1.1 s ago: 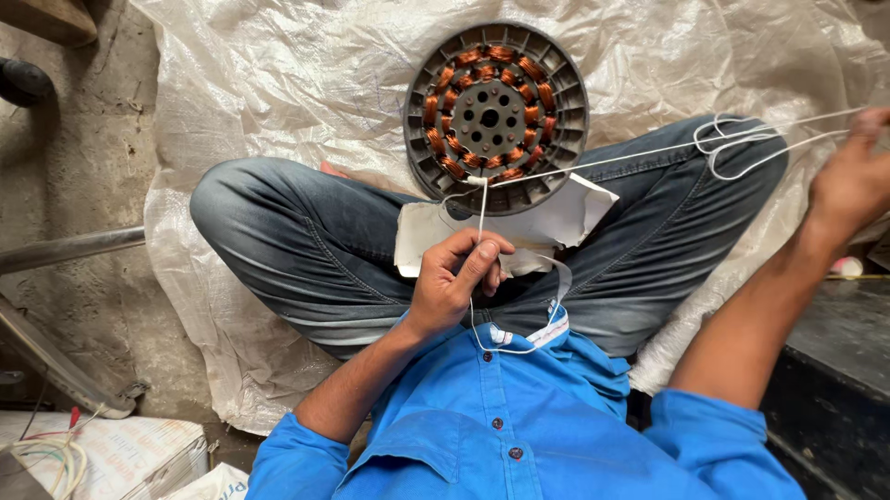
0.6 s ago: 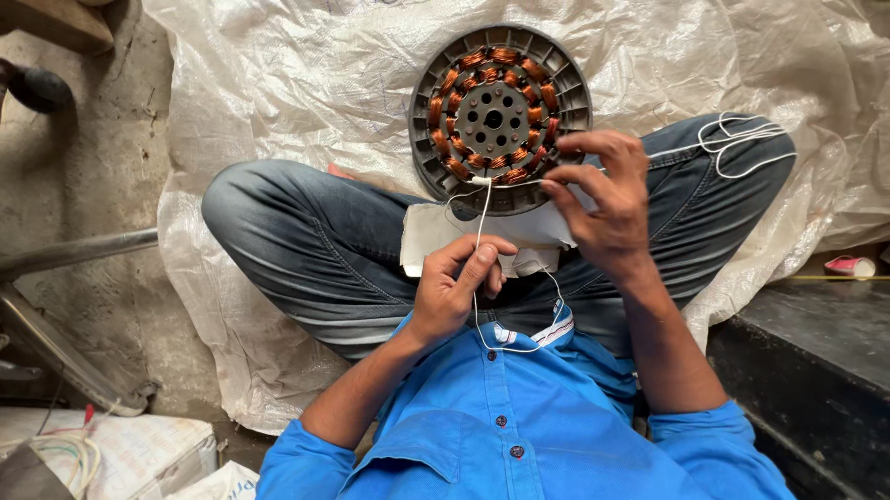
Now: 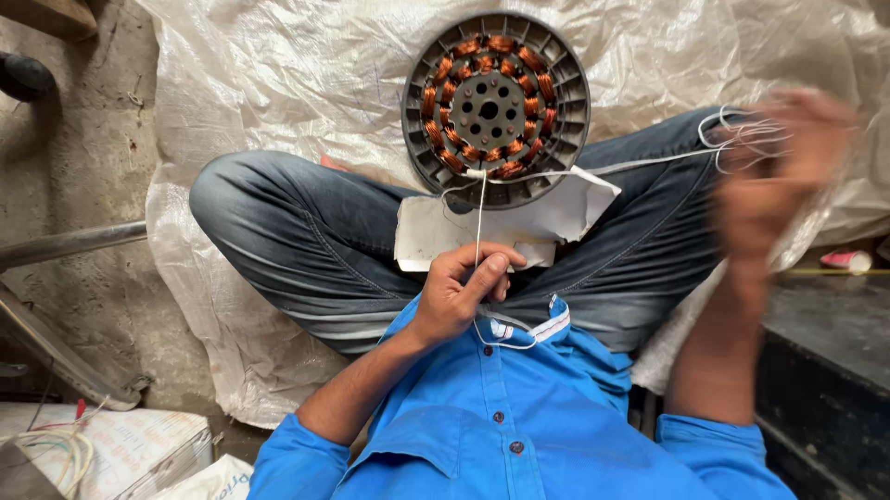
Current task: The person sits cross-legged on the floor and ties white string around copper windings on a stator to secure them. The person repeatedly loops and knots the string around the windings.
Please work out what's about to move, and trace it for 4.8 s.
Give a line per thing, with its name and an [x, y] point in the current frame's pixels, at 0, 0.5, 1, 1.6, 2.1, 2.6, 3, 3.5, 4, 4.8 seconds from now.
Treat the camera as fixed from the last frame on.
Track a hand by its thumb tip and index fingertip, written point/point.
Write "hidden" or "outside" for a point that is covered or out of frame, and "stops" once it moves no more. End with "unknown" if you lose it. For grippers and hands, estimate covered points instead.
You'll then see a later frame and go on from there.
white string: [556, 174] [551, 163] [553, 173] [539, 173] [497, 169] [485, 132] [483, 131] [485, 143] [506, 181] [497, 222]
left hand: [497, 261]/[518, 264] [483, 252]/[508, 255] [495, 270]/[519, 273] [474, 202]/[518, 221] [464, 11]/[462, 12] [481, 182]/[470, 163] [484, 187]/[486, 167] stops
right hand: [718, 137]/[731, 135] [630, 149]/[635, 159] [763, 127]/[770, 121] [487, 244]/[485, 226] [504, 204]/[496, 191] [483, 91]/[475, 71] [490, 92]/[479, 73] [500, 130]/[511, 91] [537, 203]/[548, 193] [526, 302]/[527, 293]

